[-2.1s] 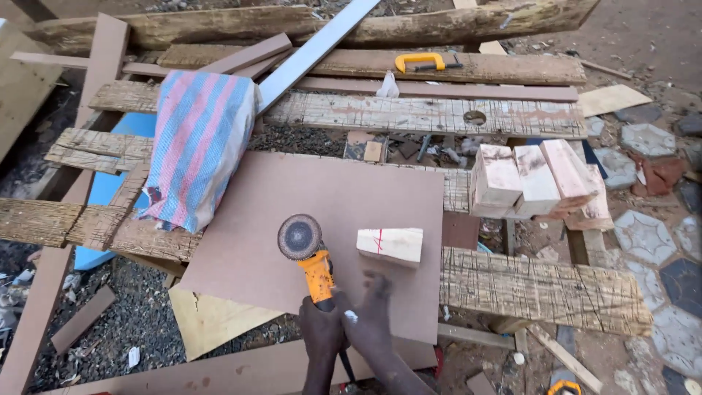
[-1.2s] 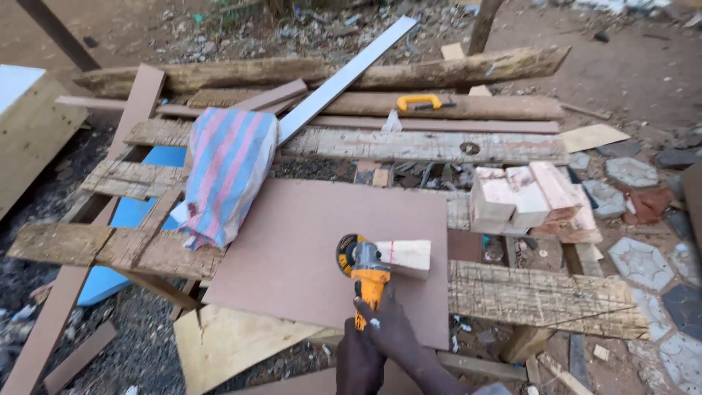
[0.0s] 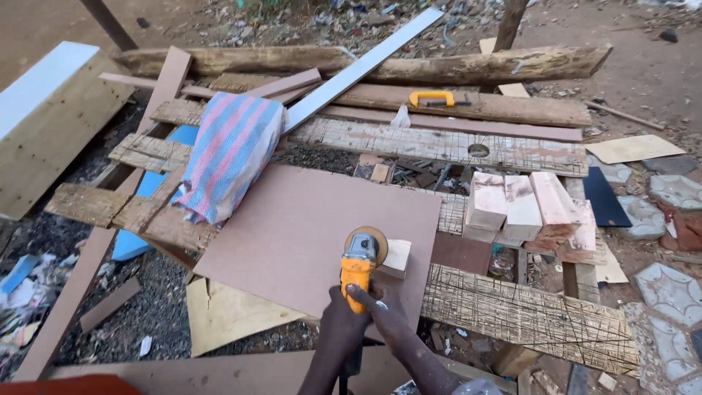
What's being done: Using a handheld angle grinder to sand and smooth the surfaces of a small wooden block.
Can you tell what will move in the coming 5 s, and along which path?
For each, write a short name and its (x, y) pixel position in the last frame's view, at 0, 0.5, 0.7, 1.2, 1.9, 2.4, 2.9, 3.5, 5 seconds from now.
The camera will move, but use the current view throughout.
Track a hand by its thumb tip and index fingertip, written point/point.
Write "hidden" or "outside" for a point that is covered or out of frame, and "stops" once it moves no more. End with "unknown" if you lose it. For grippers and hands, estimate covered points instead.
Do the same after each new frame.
orange angle grinder: (356, 276) (337, 261) (338, 262) (372, 257) (367, 263) (341, 252) (371, 260) (344, 262) (333, 261)
small tapered wooden block: (395, 257) (381, 256) (380, 259) (383, 258) (385, 257) (380, 254) (382, 260) (379, 256) (377, 254)
left hand: (374, 308)/(345, 295) (347, 296)/(322, 279) (353, 295)/(325, 282) (382, 288)/(351, 270) (378, 296)/(345, 279) (357, 284)/(327, 271) (380, 294)/(352, 277) (355, 294)/(329, 283) (347, 292)/(320, 280)
right hand: (351, 291)/(349, 289) (385, 279)/(405, 243) (386, 284)/(404, 248) (389, 284)/(404, 249) (389, 282)/(404, 248) (390, 279)/(405, 246) (389, 284)/(402, 249) (385, 280)/(401, 248) (389, 279)/(403, 246)

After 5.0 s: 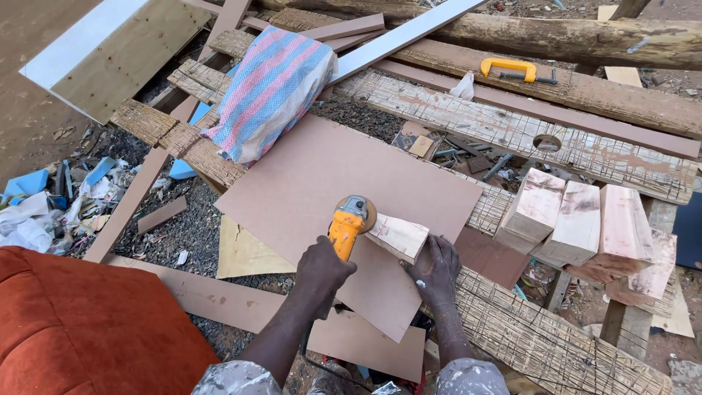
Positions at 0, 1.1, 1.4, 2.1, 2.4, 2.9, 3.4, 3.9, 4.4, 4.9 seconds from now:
orange angle grinder: (344, 233) (357, 230) (365, 231) (355, 251) (372, 251) (373, 237) (381, 239) (395, 234) (345, 228) (357, 248)
left hand: (349, 268)/(327, 248) (362, 267)/(340, 248) (370, 269)/(347, 247) (357, 291)/(337, 270) (374, 291)/(354, 271) (376, 275)/(355, 253) (380, 277)/(359, 253) (393, 275)/(371, 249) (352, 264)/(329, 249) (358, 287)/(338, 272)

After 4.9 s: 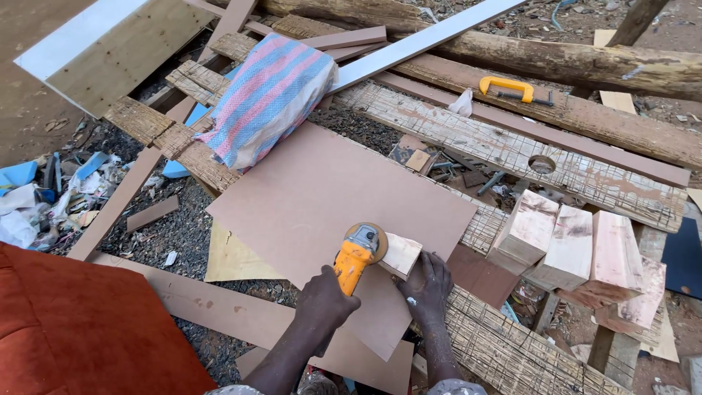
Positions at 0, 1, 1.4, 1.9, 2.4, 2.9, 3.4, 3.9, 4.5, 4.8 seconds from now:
orange angle grinder: (352, 262) (351, 265) (336, 253) (353, 250) (355, 258) (363, 258) (368, 266) (361, 256) (383, 258) (341, 248)
small tapered wooden block: (396, 253) (398, 256) (393, 254) (395, 253) (398, 255) (394, 255) (392, 254) (394, 257) (379, 252) (389, 257)
left hand: (352, 303)/(332, 286) (350, 307)/(332, 287) (338, 291)/(317, 275) (356, 290)/(334, 271) (355, 297)/(337, 278) (360, 299)/(342, 278) (363, 308)/(346, 286) (358, 295)/(342, 271) (378, 299)/(365, 272) (339, 286)/(323, 262)

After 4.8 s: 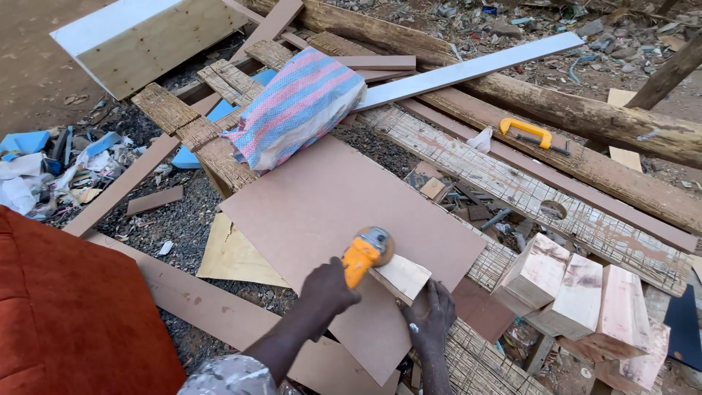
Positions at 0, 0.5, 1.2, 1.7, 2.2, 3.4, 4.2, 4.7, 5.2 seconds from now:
orange angle grinder: (359, 260) (364, 274) (314, 283) (344, 287) (364, 300) (364, 288) (352, 288) (354, 292) (338, 298)
small tapered wooden block: (400, 276) (408, 277) (383, 296) stops
left hand: (353, 299)/(339, 272) (357, 313)/(343, 288) (316, 324)/(305, 311) (347, 323)/(329, 306) (363, 341)/(344, 320) (366, 326)/(344, 305) (351, 325)/(333, 302) (353, 332)/(335, 310) (338, 341)/(321, 316)
right hand: (399, 305)/(430, 280) (401, 303)/(431, 279) (385, 335)/(420, 327) (382, 332)/(414, 302) stops

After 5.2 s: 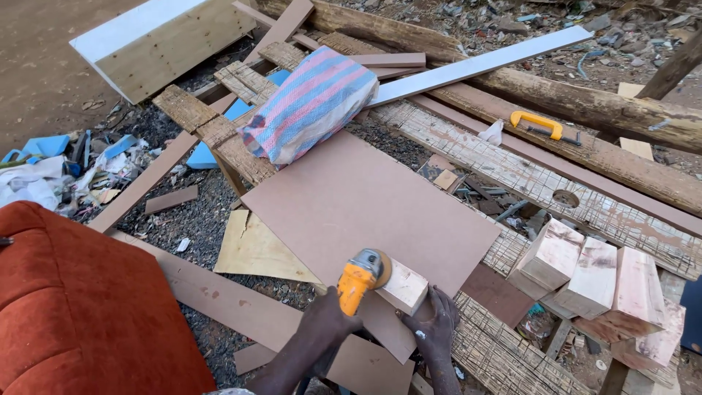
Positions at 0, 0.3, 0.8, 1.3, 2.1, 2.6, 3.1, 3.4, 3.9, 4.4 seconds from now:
orange angle grinder: (354, 284) (369, 294) (342, 282) (364, 290) (344, 262) (326, 289) (340, 286) (334, 282) (340, 282) (343, 274)
left hand: (356, 324)/(338, 302) (370, 334)/(350, 312) (347, 317)/(328, 301) (367, 333)/(348, 310) (349, 293)/(333, 283) (330, 324)/(320, 314) (341, 321)/(328, 313) (335, 316)/(320, 309) (340, 319)/(326, 307) (347, 306)/(331, 293)

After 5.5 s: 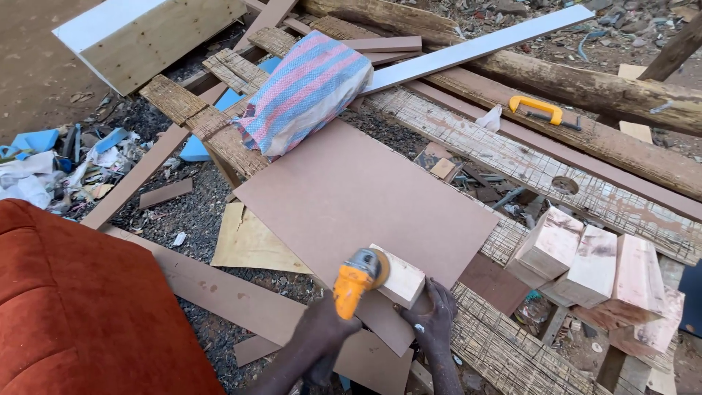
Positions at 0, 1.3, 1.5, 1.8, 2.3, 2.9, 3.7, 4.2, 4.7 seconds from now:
orange angle grinder: (351, 286) (336, 275) (368, 293) (338, 264) (341, 266) (338, 267) (313, 286) (376, 292) (353, 282)
small tapered wooden block: (398, 278) (392, 275) (393, 275) (390, 276) (395, 274) (395, 276) (380, 274) (385, 301) (383, 294)
left hand: (356, 327)/(337, 308) (343, 311)/(324, 298) (370, 337)/(352, 312) (343, 297)/(324, 282) (346, 301)/(331, 285) (339, 302)/(324, 288) (322, 320)/(301, 308) (376, 330)/(353, 310) (358, 319)/(336, 300)
right hand: (397, 312)/(425, 279) (398, 311)/(424, 278) (396, 309)/(423, 279) (395, 310)/(425, 279) (394, 308)/(426, 281) (387, 313)/(428, 270) (393, 300)/(408, 254) (386, 325)/(413, 287) (386, 319)/(409, 282)

